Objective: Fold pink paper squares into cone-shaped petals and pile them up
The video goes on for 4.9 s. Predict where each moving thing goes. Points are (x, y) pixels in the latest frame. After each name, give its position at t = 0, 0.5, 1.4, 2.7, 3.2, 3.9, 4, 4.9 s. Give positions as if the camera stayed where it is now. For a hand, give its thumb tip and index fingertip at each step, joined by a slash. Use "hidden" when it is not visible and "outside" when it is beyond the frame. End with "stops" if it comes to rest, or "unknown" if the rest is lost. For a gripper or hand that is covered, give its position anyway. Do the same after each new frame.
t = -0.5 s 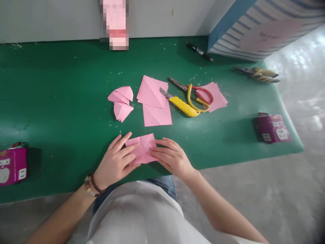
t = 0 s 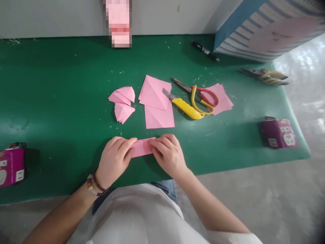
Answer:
left hand: (133, 148)/(138, 142) (128, 147)/(144, 143) (133, 149)/(144, 143) (136, 151)/(143, 144) (136, 151)/(142, 143) (135, 151)/(144, 145) (133, 150)/(144, 146) (129, 149)/(141, 147)
right hand: (154, 145)/(148, 142) (154, 143)/(148, 142) (153, 143)/(147, 141) (145, 159)/(142, 156) (150, 170)/(145, 162) (164, 157)/(163, 154) (156, 154)/(155, 154) (130, 157)/(131, 152)

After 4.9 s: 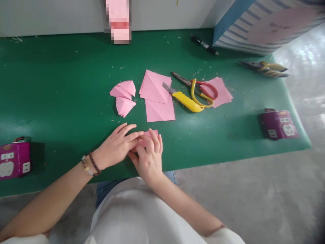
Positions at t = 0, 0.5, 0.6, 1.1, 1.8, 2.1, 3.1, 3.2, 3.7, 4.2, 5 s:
pink origami paper square: (144, 138) (147, 137) (148, 137) (149, 142) (149, 135) (149, 136) (148, 132) stops
left hand: (130, 142)/(142, 140) (141, 143)/(151, 137) (141, 142)/(154, 136) (141, 141)/(155, 138) (143, 152)/(146, 147) (146, 156)/(150, 141) (139, 142)/(147, 140) (139, 143)/(147, 142) (137, 143)/(151, 141) stops
right hand: (132, 149)/(132, 145) (161, 142)/(162, 137) (160, 142)/(161, 140) (162, 148)/(161, 146) (158, 150)/(154, 144) (164, 144)/(157, 135) (153, 140)/(151, 142) (153, 141)/(151, 143) (153, 139)/(148, 140) stops

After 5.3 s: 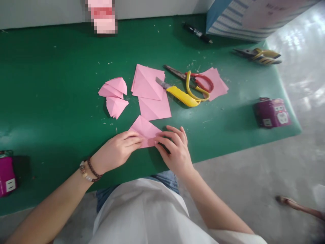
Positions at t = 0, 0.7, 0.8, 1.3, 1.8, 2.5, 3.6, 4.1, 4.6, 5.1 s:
left hand: (133, 146)/(145, 144) (131, 143)/(144, 139) (131, 143)/(143, 139) (133, 144)/(143, 140) (135, 146)/(144, 139) (138, 152)/(148, 147) (139, 162)/(140, 151) (140, 163)/(146, 148) (141, 162)/(150, 146) (141, 158)/(147, 147)
right hand: (158, 142)/(154, 141) (146, 145)/(146, 150) (143, 146)/(143, 151) (142, 162)/(140, 161) (146, 164)/(143, 156) (174, 143)/(167, 137) (150, 141)/(149, 140) (150, 139)/(149, 139) (150, 138)/(148, 139) (156, 153)/(153, 150)

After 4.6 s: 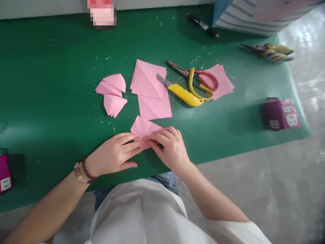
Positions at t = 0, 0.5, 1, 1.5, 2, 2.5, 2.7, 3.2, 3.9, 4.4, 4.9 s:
pink origami paper square: (145, 132) (147, 133) (146, 133) (147, 133) (146, 133) (146, 134) (146, 134) (148, 139) (147, 136) stops
left hand: (138, 163)/(149, 147) (138, 159)/(146, 147) (137, 157)/(146, 147) (137, 157)/(145, 149) (137, 159)/(145, 139) (135, 157)/(145, 141) (136, 162)/(146, 148) (136, 163)/(140, 148) (136, 167)/(140, 152) (137, 166)/(146, 148) (137, 167)/(146, 149)
right hand: (149, 139)/(147, 139) (155, 155)/(151, 152) (154, 164)/(156, 160) (168, 153)/(170, 152) (147, 147)/(147, 151) (144, 151)/(143, 154) (172, 135)/(162, 131) (158, 151)/(153, 152) (149, 141)/(148, 142) (148, 139)/(147, 140) (148, 138)/(147, 140)

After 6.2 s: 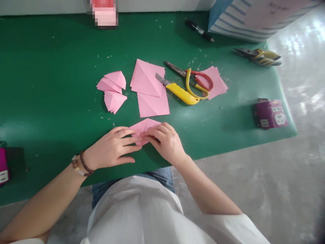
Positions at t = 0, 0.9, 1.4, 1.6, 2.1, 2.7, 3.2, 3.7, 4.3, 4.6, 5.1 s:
left hand: (135, 158)/(143, 148) (136, 161)/(142, 146) (137, 161)/(141, 147) (136, 160)/(143, 146) (136, 160)/(140, 147) (137, 165)/(142, 138) (137, 164)/(145, 143) (133, 160)/(136, 142) (133, 157)/(135, 144) (134, 159)/(136, 143) (134, 160)/(139, 141)
right hand: (146, 134)/(144, 135) (151, 138)/(148, 136) (146, 170)/(145, 160) (150, 163)/(151, 156) (168, 146)/(168, 145) (147, 142)/(147, 144) (148, 143)/(146, 140) (159, 144)/(149, 142) (154, 146)/(144, 149) (153, 145)/(145, 147) (150, 135)/(149, 138)

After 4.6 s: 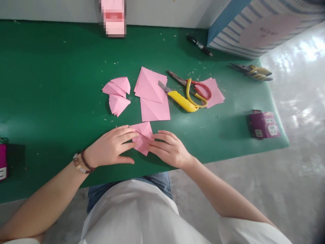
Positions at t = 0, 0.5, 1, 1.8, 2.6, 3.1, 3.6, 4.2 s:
left hand: (135, 161)/(137, 146) (135, 162)/(140, 143) (135, 162)/(142, 144) (133, 162)/(141, 147) (133, 163)/(141, 146) (133, 160)/(144, 145) (135, 162)/(141, 147) (135, 164)/(141, 146)
right hand: (154, 149)/(146, 150) (152, 139)/(150, 141) (152, 140)/(146, 141) (151, 138)/(143, 137) (151, 139)/(144, 138) (151, 139)/(145, 138) (161, 154)/(153, 151) (152, 159)/(144, 157)

